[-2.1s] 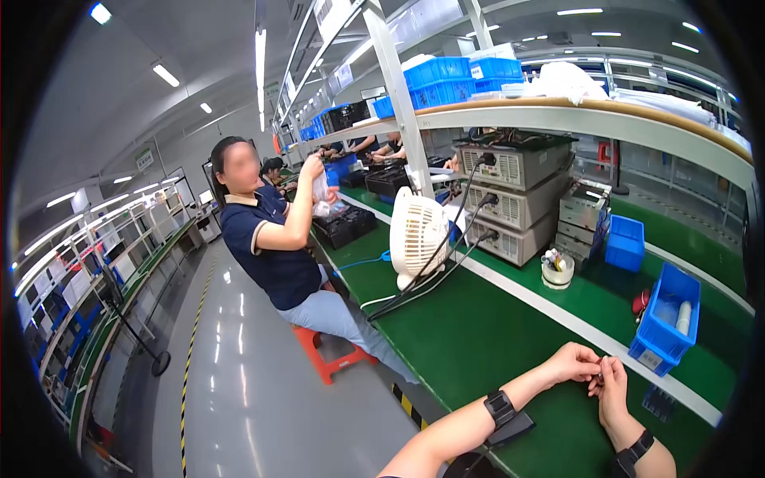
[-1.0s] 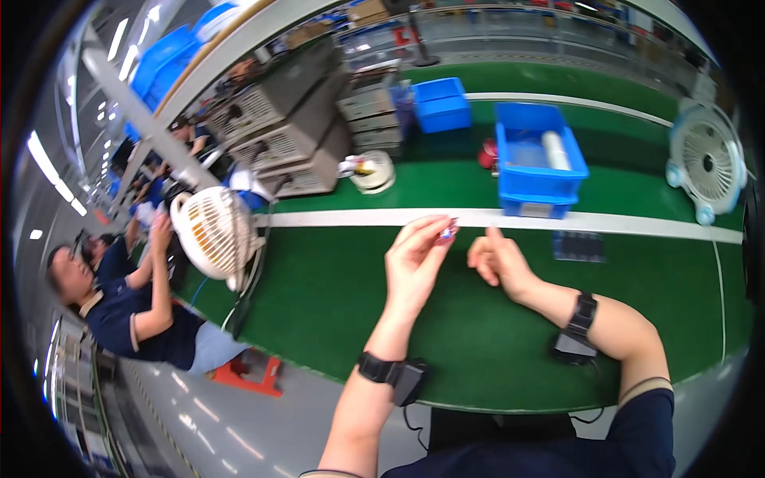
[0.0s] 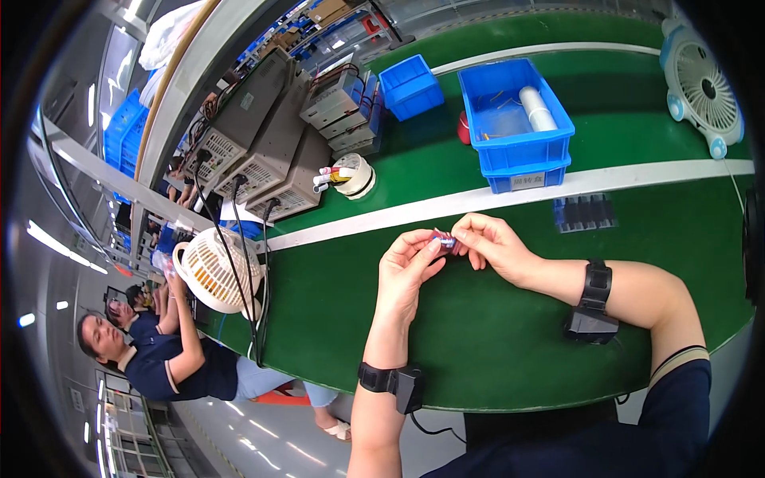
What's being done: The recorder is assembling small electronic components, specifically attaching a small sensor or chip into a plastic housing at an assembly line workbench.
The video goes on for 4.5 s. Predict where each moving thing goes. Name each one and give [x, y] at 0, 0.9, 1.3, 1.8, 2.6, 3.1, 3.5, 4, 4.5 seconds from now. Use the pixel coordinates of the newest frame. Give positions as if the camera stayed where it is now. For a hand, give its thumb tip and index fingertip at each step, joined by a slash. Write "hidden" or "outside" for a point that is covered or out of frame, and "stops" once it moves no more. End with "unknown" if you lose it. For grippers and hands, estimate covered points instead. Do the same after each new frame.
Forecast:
small red and silver packet: [445, 241] [439, 236] [442, 237] [438, 241] [441, 241] [455, 241] [458, 241] [453, 233] [341, 270]
left hand: [438, 244]/[436, 234] [426, 245]/[427, 233] [432, 248]/[430, 237] [427, 250]/[426, 246] [426, 248]/[429, 243] [435, 250]/[439, 243] [437, 250]/[439, 244] [432, 240]/[436, 234] [325, 279]/[328, 269]
right hand: [458, 233]/[451, 239] [455, 233]/[450, 233] [456, 233]/[446, 232] [459, 237]/[448, 235] [459, 236]/[449, 236] [451, 252]/[450, 241] [453, 250]/[451, 242] [450, 241]/[446, 232] [342, 280]/[334, 269]

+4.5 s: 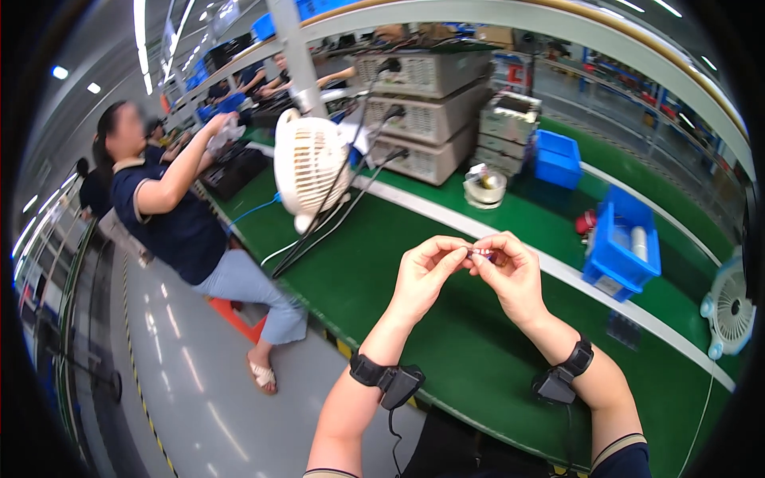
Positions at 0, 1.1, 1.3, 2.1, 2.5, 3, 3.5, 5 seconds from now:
small red and silver packet: [480, 253] [412, 255] [409, 252] [373, 233] [366, 231] [553, 274] [560, 262] [250, 199]
left hand: [460, 251]/[466, 245] [398, 249]/[404, 247] [408, 254]/[413, 248] [362, 235]/[363, 229] [357, 237]/[357, 229] [540, 268]/[542, 264] [548, 268]/[554, 257] [246, 202]/[248, 199]
right hand: [476, 262]/[475, 249] [417, 256]/[415, 249] [415, 256]/[412, 245] [492, 333]/[487, 320] [508, 334]/[504, 320] [571, 280]/[562, 267] [565, 272]/[564, 257] [506, 341]/[500, 341]

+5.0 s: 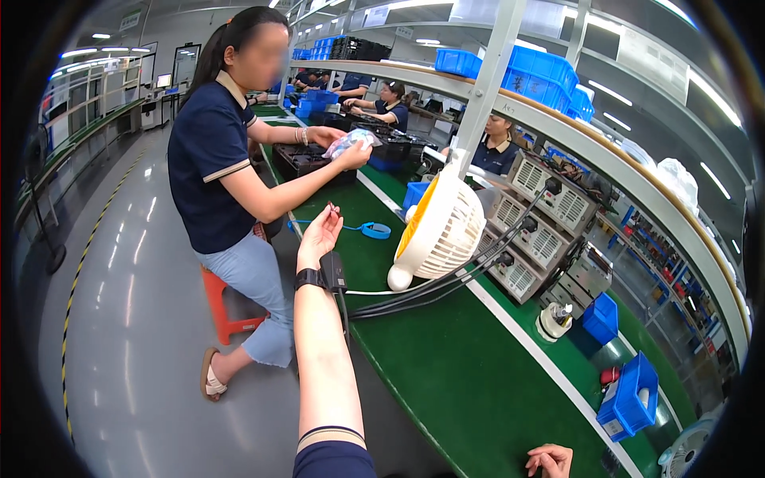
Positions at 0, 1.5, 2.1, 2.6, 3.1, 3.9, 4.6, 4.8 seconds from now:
small red and silver packet: [332, 207] [340, 203] [438, 267] [606, 428] [592, 424] stops
left hand: [327, 207]/[330, 206] [336, 206]/[337, 204] [434, 262]/[439, 253] [600, 426]/[600, 421] [586, 430]/[589, 418] [584, 427]/[586, 424] stops
right hand: [539, 454]/[529, 453] [541, 451]/[532, 453] [526, 441]/[514, 449] [612, 431]/[609, 425] [598, 430]/[594, 423] [593, 435]/[595, 425] [585, 435]/[587, 423] [582, 436]/[585, 424]

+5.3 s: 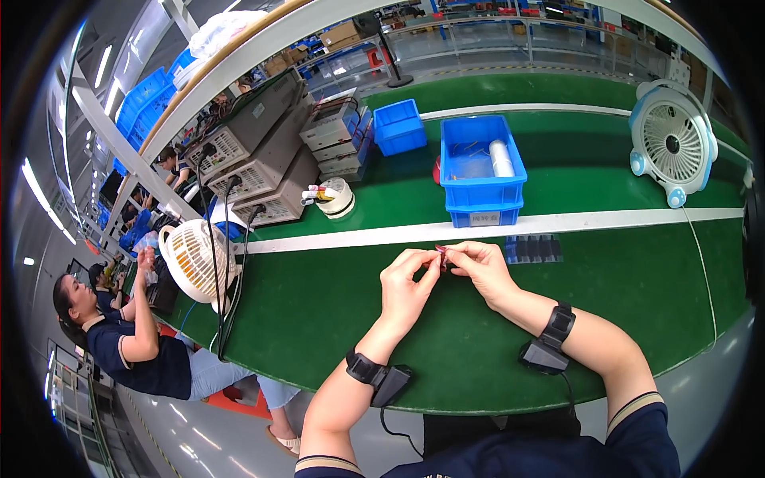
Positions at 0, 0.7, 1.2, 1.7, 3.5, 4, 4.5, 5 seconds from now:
small red and silver packet: [442, 257] hidden hidden [443, 260] [447, 257] [448, 264] [451, 276] [471, 238]
left hand: [437, 262]/[437, 254] [437, 268]/[434, 261] [440, 268]/[437, 267] [442, 263]/[440, 261] [440, 266]/[437, 262] [443, 266]/[439, 272] [440, 267]/[439, 280] [361, 240]/[365, 258]
right hand: [449, 255]/[443, 251] [447, 265]/[444, 258] [447, 261]/[446, 260] [446, 248]/[440, 254] [449, 248]/[443, 254] [448, 248]/[444, 254] [441, 252]/[442, 283] [471, 212]/[469, 243]

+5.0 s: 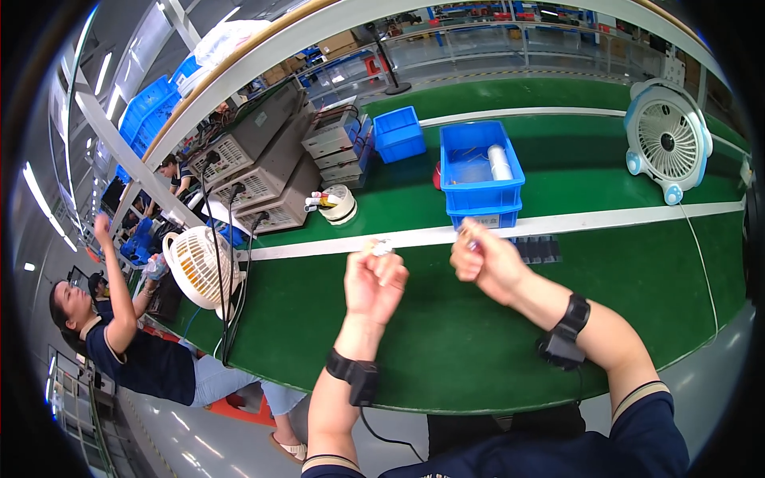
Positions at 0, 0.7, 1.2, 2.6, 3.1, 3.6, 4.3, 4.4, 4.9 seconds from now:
small red and silver packet: [471, 243] [450, 276] [453, 278] hidden hidden [414, 172] [460, 163] [464, 163] [482, 167]
left hand: [364, 247]/[368, 263] [408, 271]/[407, 273] [439, 286]/[443, 272] [463, 471]/outside outside [394, 188]/[390, 179] [472, 125]/[459, 128] [466, 125]/[463, 142] [416, 215]/[415, 208]
right hand: [470, 217]/[469, 247] [447, 252]/[456, 288] [448, 250]/[473, 285] [530, 453]/[526, 471] [532, 460]/[530, 475] [439, 346]/[460, 330] [433, 351]/[447, 351] [431, 351]/[447, 350] [445, 334]/[459, 333]

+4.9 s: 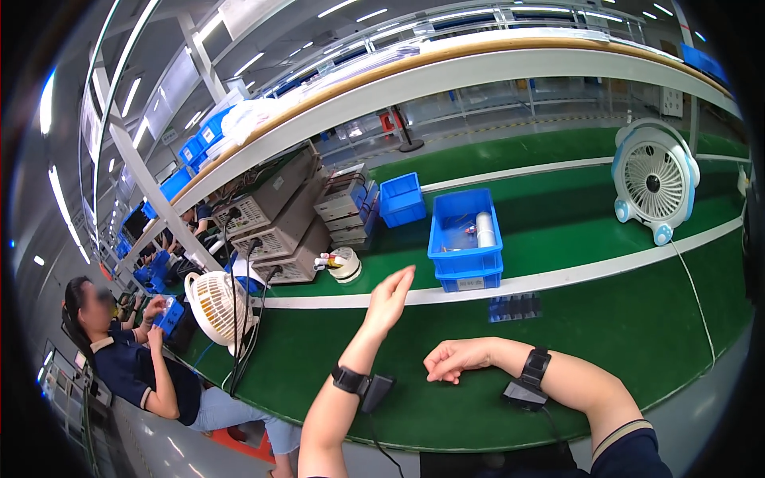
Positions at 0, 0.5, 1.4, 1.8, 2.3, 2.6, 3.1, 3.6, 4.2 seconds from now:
left hand: [409, 276]/[410, 269] [422, 305]/[424, 335] [470, 339]/[461, 301] [480, 357]/[490, 323] [441, 311]/[478, 310] [451, 319]/[478, 312] [453, 323]/[476, 313] [463, 324]/[483, 312] [473, 330]/[490, 312]
right hand: [430, 379]/[443, 379] [444, 351]/[448, 366] [447, 332]/[427, 307] [448, 342]/[430, 348] unknown

